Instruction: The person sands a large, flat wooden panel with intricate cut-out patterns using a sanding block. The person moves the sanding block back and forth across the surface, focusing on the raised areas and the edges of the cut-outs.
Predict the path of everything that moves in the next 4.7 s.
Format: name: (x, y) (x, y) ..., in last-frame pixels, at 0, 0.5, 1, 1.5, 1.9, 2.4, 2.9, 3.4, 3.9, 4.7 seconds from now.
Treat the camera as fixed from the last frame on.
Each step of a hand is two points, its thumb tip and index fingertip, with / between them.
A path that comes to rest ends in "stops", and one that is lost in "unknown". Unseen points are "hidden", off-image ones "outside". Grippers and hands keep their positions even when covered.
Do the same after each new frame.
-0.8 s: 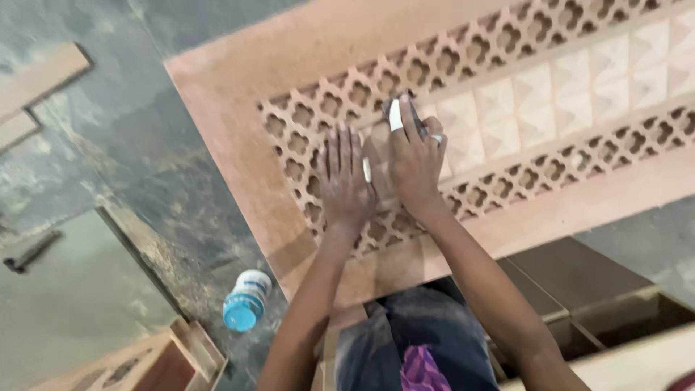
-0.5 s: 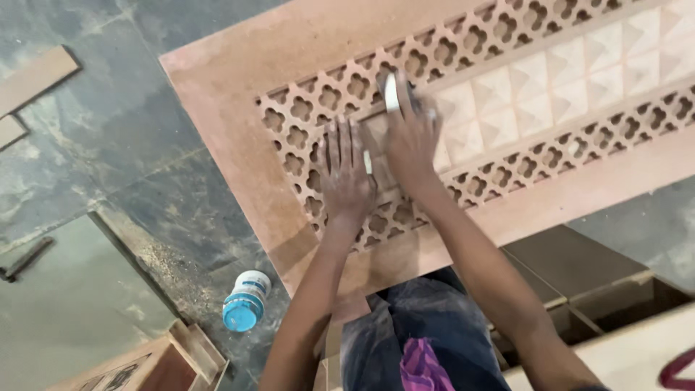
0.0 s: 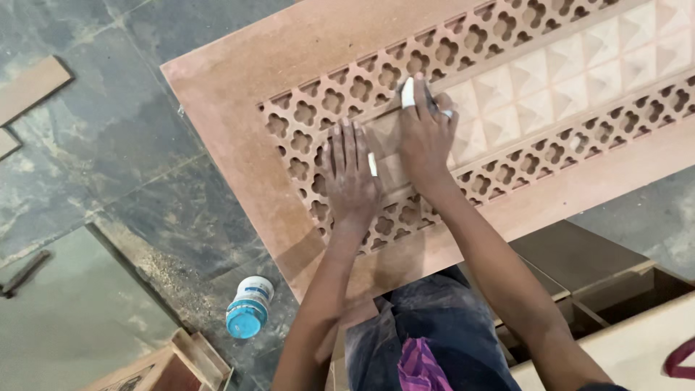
small dark sanding block: (415, 93) (419, 83) (408, 73) (438, 91) (439, 87) (453, 76) (442, 80) (455, 86) (454, 74) (520, 60)
left hand: (369, 159)/(353, 124) (368, 159)/(354, 121) (368, 158)/(359, 121) (364, 162)/(356, 119) (368, 160)/(359, 118) (368, 155)/(361, 117) (366, 156)/(358, 116) (365, 149)/(357, 111) (362, 148)/(353, 113) (437, 130)/(442, 89)
right hand: (409, 119)/(406, 89) (427, 120)/(418, 78) (419, 117)/(410, 79) (438, 112)/(420, 87) (441, 114)/(429, 86) (458, 98)/(458, 66) (441, 96)/(436, 68) (448, 99)/(447, 69) (473, 91)/(477, 61) (516, 86)/(510, 76)

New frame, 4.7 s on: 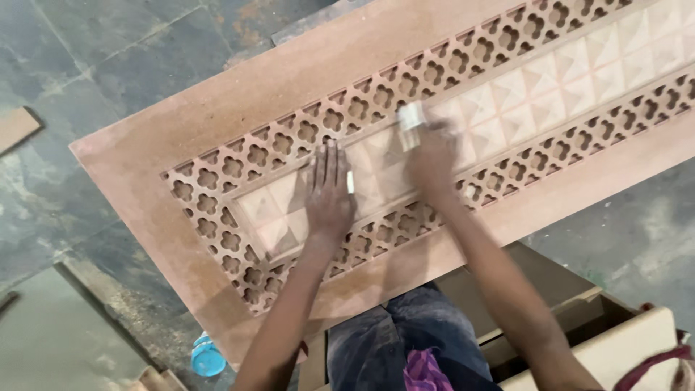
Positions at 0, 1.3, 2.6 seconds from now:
small dark sanding block: (413, 115) (361, 100) (416, 102)
left hand: (339, 183)/(338, 147) (350, 161)/(342, 131) (377, 143)/(354, 119)
right hand: (412, 139)/(407, 129) (357, 140)/(362, 109) (426, 124)/(410, 102)

